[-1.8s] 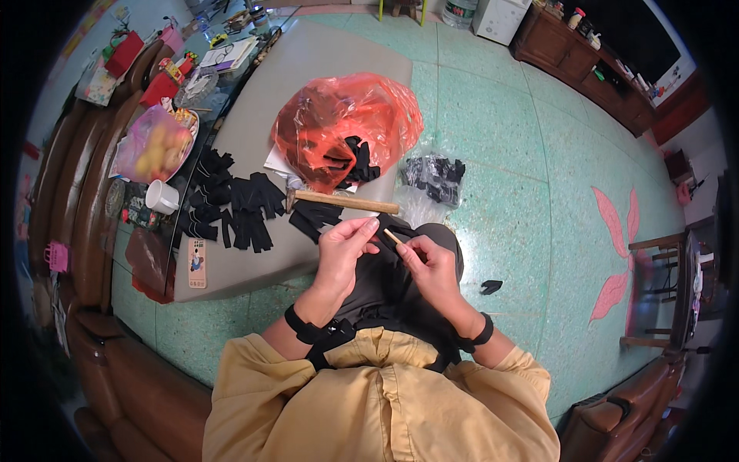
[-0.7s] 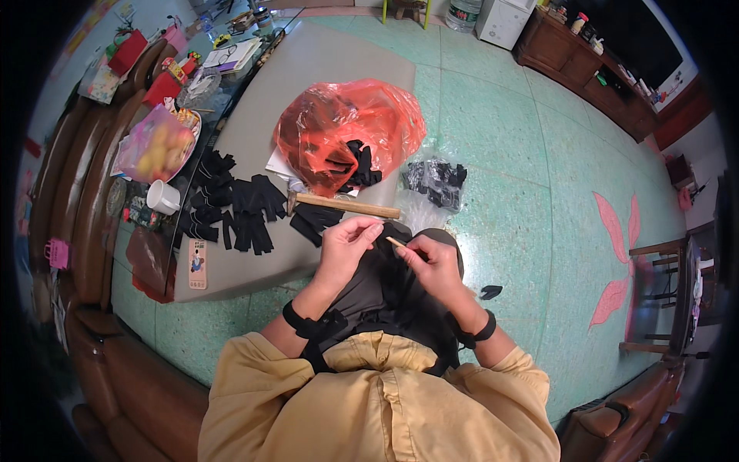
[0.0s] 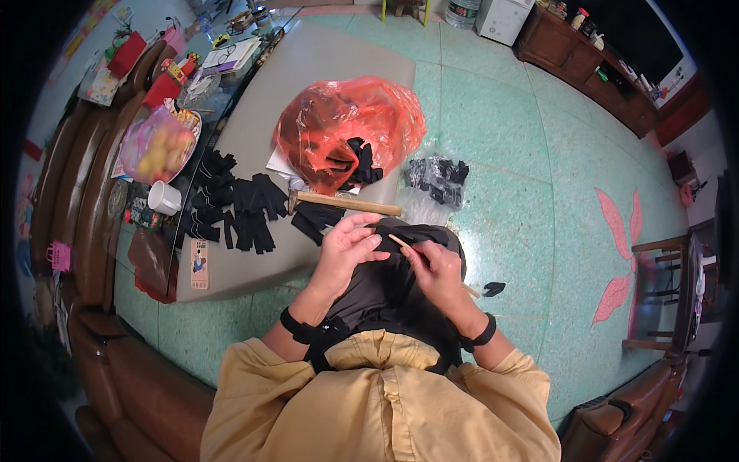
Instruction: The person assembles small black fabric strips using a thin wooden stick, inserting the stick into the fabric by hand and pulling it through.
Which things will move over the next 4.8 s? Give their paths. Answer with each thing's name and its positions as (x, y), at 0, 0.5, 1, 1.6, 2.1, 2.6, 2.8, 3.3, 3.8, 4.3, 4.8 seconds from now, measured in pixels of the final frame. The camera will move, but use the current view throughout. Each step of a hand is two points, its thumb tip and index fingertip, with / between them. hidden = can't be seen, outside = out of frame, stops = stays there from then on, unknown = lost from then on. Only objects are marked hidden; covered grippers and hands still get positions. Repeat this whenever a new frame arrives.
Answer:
thin wooden stick: (432, 264) (424, 266) (420, 265) (429, 273) (429, 270) (415, 271) (449, 262) (445, 254) (438, 259) (441, 257) (435, 268)
black fabric piece with strips: (398, 234) (406, 236) (404, 232) (394, 242) (402, 237) (398, 241) (395, 247) (401, 267) (401, 268) (401, 278) (401, 268)
left hand: (373, 234)/(377, 230) (373, 228)/(378, 228) (371, 223)/(377, 221) (372, 226)/(378, 227) (381, 233)/(388, 229) (372, 223)/(376, 218) (377, 226)/(380, 220) (392, 252)/(397, 248) (390, 250)/(394, 247) (395, 258)/(396, 257) (398, 262)/(403, 246)
right hand: (407, 250)/(415, 252) (402, 249)/(411, 251) (398, 251)/(407, 255) (401, 265)/(410, 265) (405, 255)/(414, 256) (400, 262)/(412, 267) (418, 269)/(423, 264) (413, 255)/(412, 253) (404, 265)/(410, 255) (414, 258)/(412, 262) (411, 247)/(413, 250)

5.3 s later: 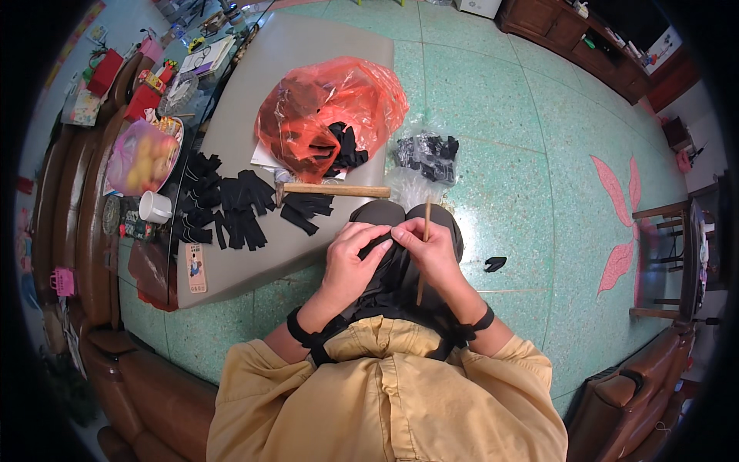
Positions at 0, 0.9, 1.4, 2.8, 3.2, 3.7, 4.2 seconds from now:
thin wooden stick: (424, 251) (431, 246) (433, 244) (432, 254) (431, 262) (418, 277) (411, 267)
left hand: (382, 241)/(384, 228) (368, 249)/(385, 229) (380, 242)/(382, 232) (373, 254)/(374, 244) (372, 253)/(372, 228) (371, 249)/(367, 240) (374, 237)/(376, 228)
right hand: (395, 231)/(397, 236) (404, 233)/(403, 232) (404, 235)/(400, 233) (399, 252)/(401, 242) (405, 260)/(409, 253) (393, 257)/(394, 249) (387, 258)/(393, 254)

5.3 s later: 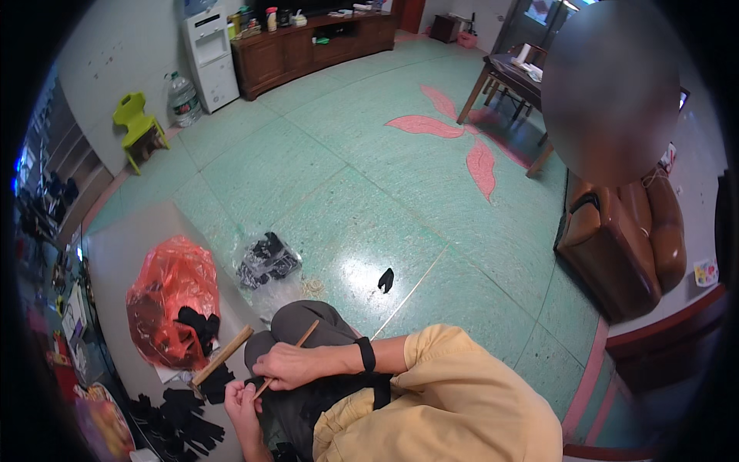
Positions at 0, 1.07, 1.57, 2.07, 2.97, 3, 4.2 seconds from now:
thin wooden stick: (286, 359) (285, 350) (282, 356) (299, 373) (315, 371) stops
black fabric piece with strips: (256, 385) (253, 383) (262, 386) (271, 389) (283, 397) stops
left hand: (251, 387)/(249, 387) (243, 385)/(245, 385) (251, 383)/(253, 381) (255, 393)/(255, 386) (275, 408)/(277, 401) (275, 408)/(277, 401) (282, 410)/(281, 405)
right hand: (273, 383)/(271, 373) (267, 375)/(267, 368) (271, 382)/(262, 374) (283, 375)/(272, 370) (304, 387)/(292, 391) (305, 389)/(294, 393) (309, 389)/(300, 393)

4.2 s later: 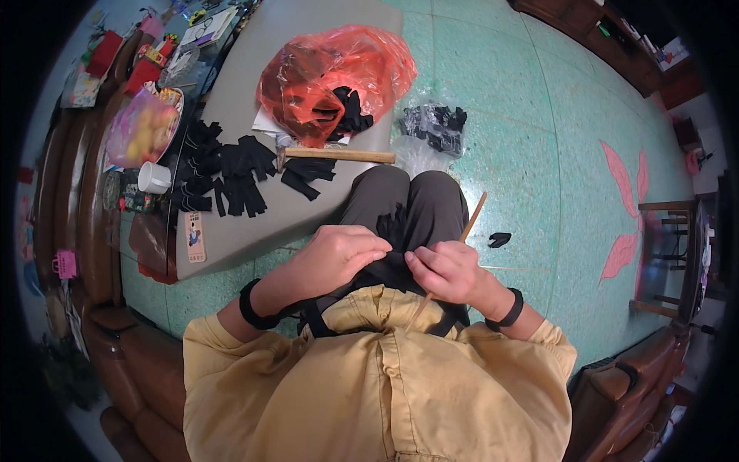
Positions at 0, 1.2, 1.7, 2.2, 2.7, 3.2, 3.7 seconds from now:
thin wooden stick: (449, 259) (450, 238) (449, 229) (436, 241) (448, 231) (434, 225) (426, 234)
black fabric piece with strips: (395, 244) (401, 228) (393, 224) (396, 225) (396, 226) (394, 228) (386, 234)
left hand: (376, 254)/(381, 250) (375, 225)/(382, 217) (378, 223)/(384, 213) (388, 227)/(388, 221) (388, 225)/(386, 220) (387, 227)/(381, 221) (375, 215)/(373, 218)
right hand: (418, 262)/(414, 258) (419, 232)/(427, 232) (408, 229)/(413, 230) (402, 233)/(412, 240) (409, 226)/(415, 232) (406, 226)/(410, 228) (404, 239)/(410, 239)

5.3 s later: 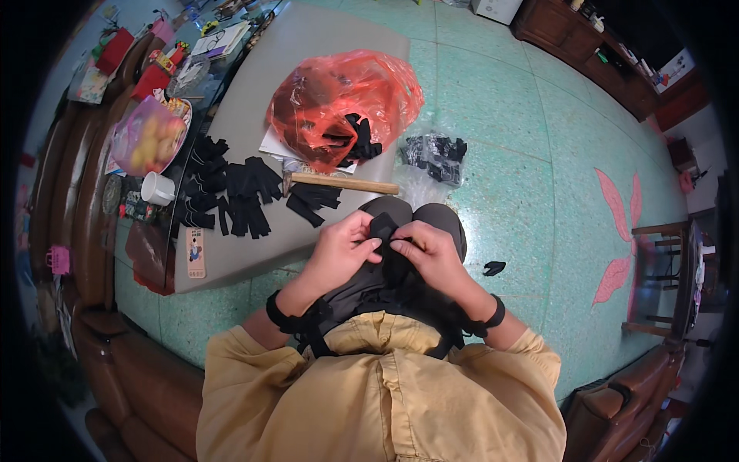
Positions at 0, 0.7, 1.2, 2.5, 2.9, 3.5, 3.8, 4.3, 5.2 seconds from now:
thin wooden stick: hidden (420, 251) (428, 241) (465, 243) (464, 242) (458, 247) (454, 247) (455, 243) (463, 239)
black fabric piece with strips: (385, 237) (385, 242) (391, 237) (440, 255) (441, 258) (430, 247) (427, 245) (429, 249) (437, 245)
wooden-handled hammer: (337, 182) (337, 182) (337, 182) (337, 182) (337, 182) (334, 183) (335, 182) (335, 173) (343, 162)
red plastic bag: (344, 109) (344, 109) (344, 109) (314, 105) (302, 103) stops
left hand: (378, 244)/(379, 232) (382, 248)/(381, 233) (384, 228)/(388, 231) (248, 141)/(244, 144) (250, 148)/(246, 141) (300, 176)/(305, 171) (303, 181)/(306, 179) (305, 159)/(306, 154) (313, 159)/(316, 151)
right hand: (398, 253)/(394, 239) (398, 243)/(399, 237) (397, 240)/(402, 233) (441, 239)/(445, 240) (441, 236)/(444, 237) (438, 236)/(442, 238) (436, 237)/(439, 238) (435, 237)/(438, 238) (439, 228)/(443, 231)

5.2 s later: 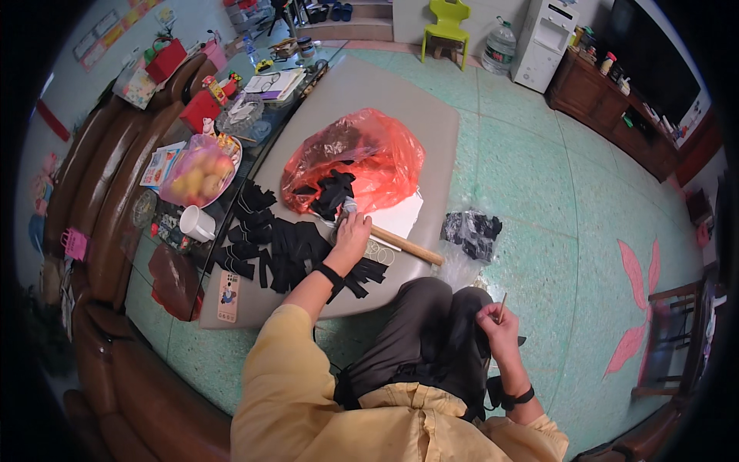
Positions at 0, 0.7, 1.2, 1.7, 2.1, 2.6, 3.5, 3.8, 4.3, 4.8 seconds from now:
thin wooden stick: (497, 323) (484, 330) (479, 322) (474, 332) (476, 333) (478, 327) (481, 328) (475, 334) stops
black fabric piece with strips: (472, 328) (452, 316) (457, 316) (452, 317) (451, 319) (451, 318) (444, 325) stops
left hand: (361, 231)/(364, 223) (445, 326)/(447, 305) (444, 335)/(451, 318) (444, 324)/(445, 319) (442, 329)/(441, 324) (444, 323)/(439, 323) (447, 331)/(448, 334) (446, 333)/(447, 335) (441, 325)/(441, 328) (443, 333)/(436, 339)
right hand: (477, 313)/(479, 315) (460, 329)/(466, 325) (463, 321)/(466, 324) (457, 330)/(464, 326) (457, 330)/(463, 330) (457, 327)/(464, 329) (458, 321)/(455, 323) (459, 321)/(458, 324) (453, 327)/(453, 326) (452, 330)/(457, 326)

